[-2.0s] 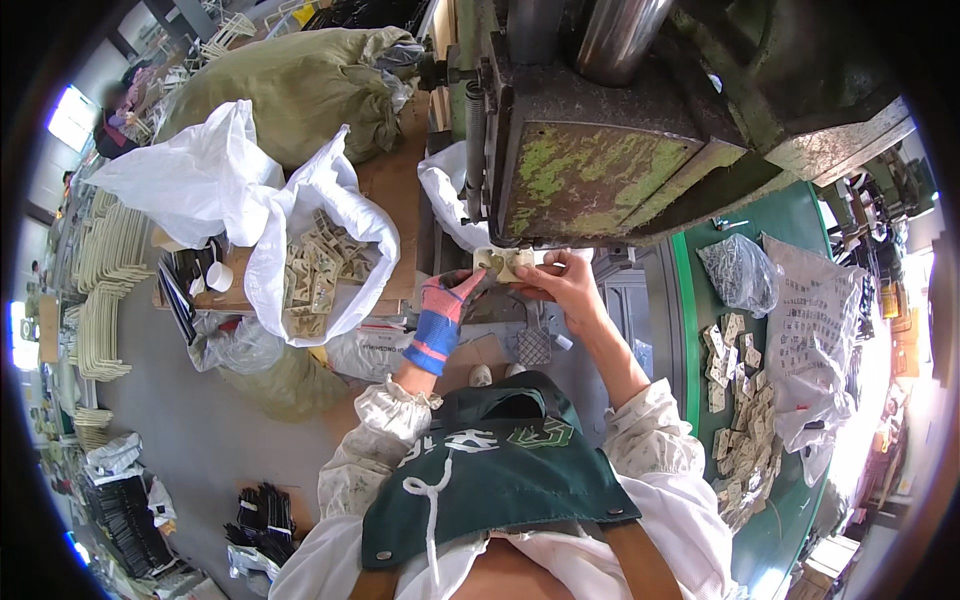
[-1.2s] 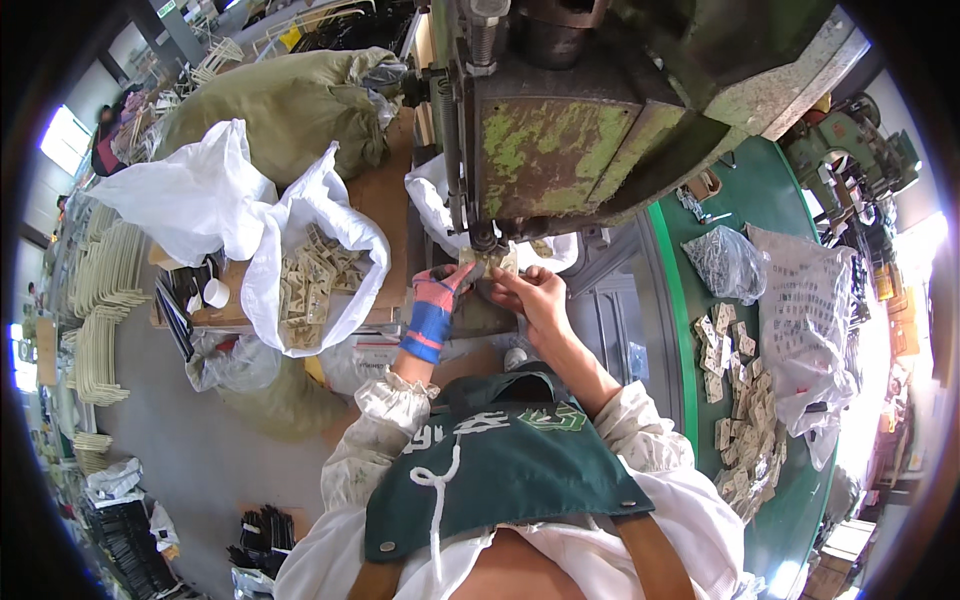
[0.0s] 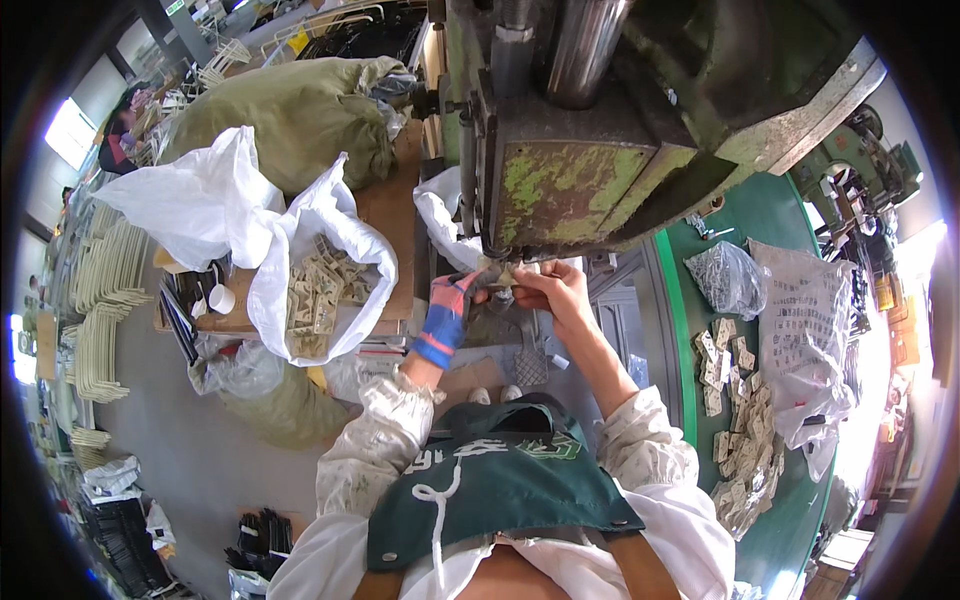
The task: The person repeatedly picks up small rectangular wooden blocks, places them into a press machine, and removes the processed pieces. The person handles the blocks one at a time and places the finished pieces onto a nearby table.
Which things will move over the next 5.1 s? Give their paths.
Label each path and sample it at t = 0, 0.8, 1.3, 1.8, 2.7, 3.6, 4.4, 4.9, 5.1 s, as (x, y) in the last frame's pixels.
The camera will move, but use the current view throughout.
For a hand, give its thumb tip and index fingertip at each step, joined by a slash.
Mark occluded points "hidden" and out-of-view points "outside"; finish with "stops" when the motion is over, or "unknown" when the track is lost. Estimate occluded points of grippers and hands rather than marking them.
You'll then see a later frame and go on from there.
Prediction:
beige perforated rectangular piece: hidden hidden hidden hidden hidden hidden (601, 349) (504, 326) (485, 327)
left hand: (482, 293)/(490, 266) (483, 276)/(487, 284) (485, 283)/(483, 286) (492, 273)/(497, 282) (489, 281)/(490, 286) (312, 293)/(318, 301) (581, 360)/(581, 324) (497, 340)/(492, 332) (475, 341)/(473, 334)
right hand: (521, 269)/(545, 276) (535, 280)/(537, 279) (535, 281)/(537, 282) (552, 269)/(551, 263) (544, 279)/(540, 272) (683, 354)/(680, 347) (612, 344)/(610, 333) (536, 251)/(529, 239) (537, 261)/(531, 237)

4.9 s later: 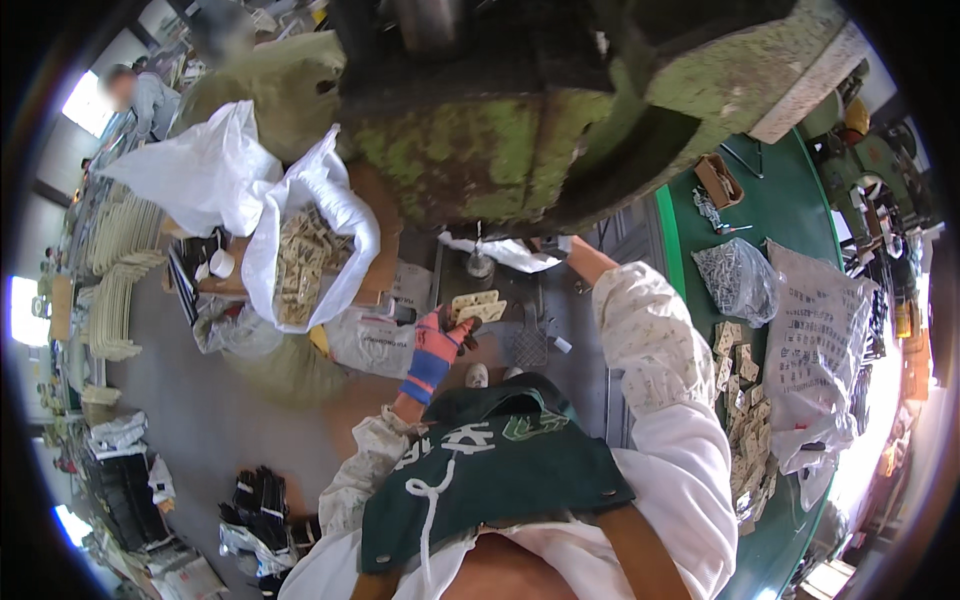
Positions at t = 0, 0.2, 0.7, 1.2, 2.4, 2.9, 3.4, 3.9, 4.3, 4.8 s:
beige perforated rectangular piece: (478, 307) (460, 306) (465, 302) (456, 296) (488, 256) (489, 256) (490, 255) (483, 267) stops
left hand: (470, 321)/(467, 312) (448, 321)/(448, 313) (447, 311)/(447, 304) (428, 301)/(442, 309) (465, 267)/(474, 272) (456, 259)/(472, 281) (461, 263)/(471, 274) (460, 264)/(464, 267) (460, 263)/(475, 276) (456, 257)/(465, 265)
right hand: (528, 230)/(521, 217) (526, 240)/(520, 215) (540, 238)/(543, 232) (478, 253)/(481, 256) (512, 235)/(513, 239) (504, 261)/(502, 247) (521, 262)/(513, 256) (535, 254)/(523, 222) (528, 242)/(518, 220) (514, 282)/(504, 279)

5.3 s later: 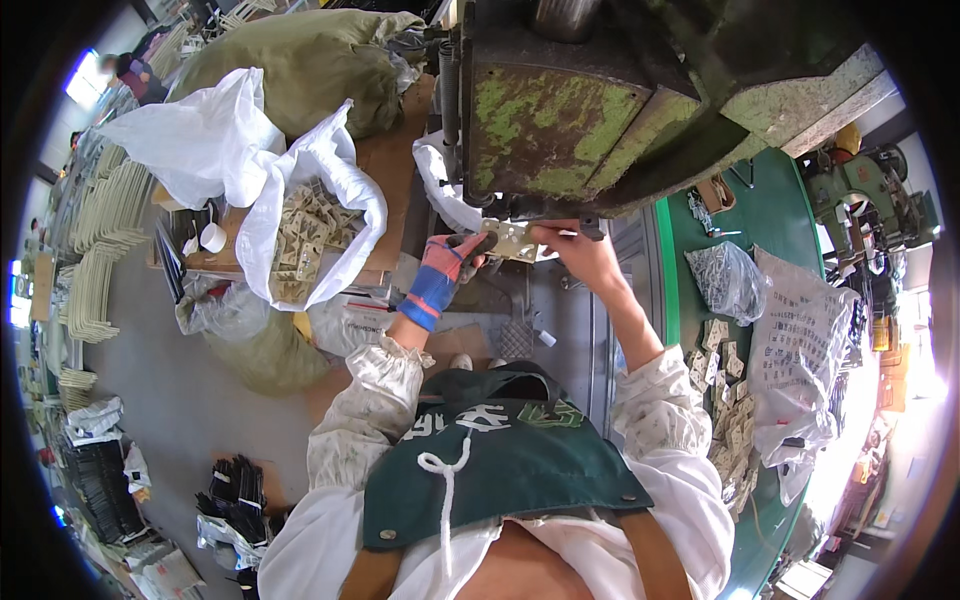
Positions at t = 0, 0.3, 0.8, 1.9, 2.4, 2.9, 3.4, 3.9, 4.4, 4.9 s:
beige perforated rectangular piece: (509, 240) (506, 245) (501, 241) (512, 244) (515, 238) (469, 260) (455, 251) (443, 249) (471, 239) (485, 242)
left hand: (481, 241)/(486, 244) (481, 240)/(484, 248) (486, 267)/(488, 241) (485, 247)/(476, 251) (484, 238)/(478, 247) (448, 281)/(433, 274) (435, 267)/(438, 282) (418, 266)/(428, 278) (444, 247)/(444, 270) (458, 250)/(465, 251)
right hand: (534, 231)/(537, 222) (506, 232)/(510, 222) (507, 236)/(514, 228) (540, 242)/(542, 249) (551, 233)/(547, 240) (540, 227)/(540, 213) (552, 228)/(548, 229) (501, 241)/(503, 237) (500, 247)/(497, 245) (535, 226)/(537, 219)

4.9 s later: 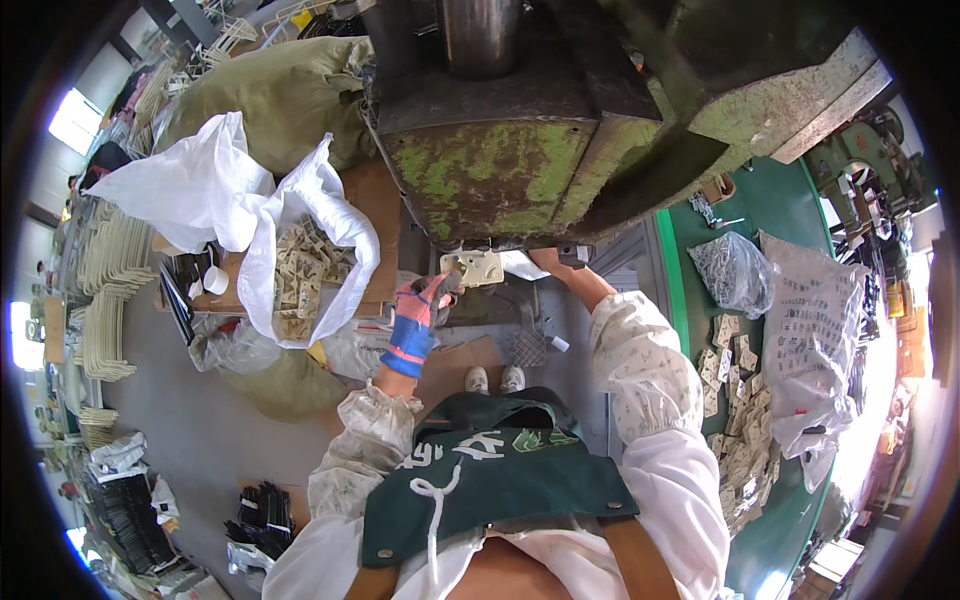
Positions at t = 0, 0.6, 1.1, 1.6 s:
right hand: (527, 239)/(528, 232) (548, 252)/(547, 247) (500, 280)/(485, 262) (500, 266)/(506, 260)

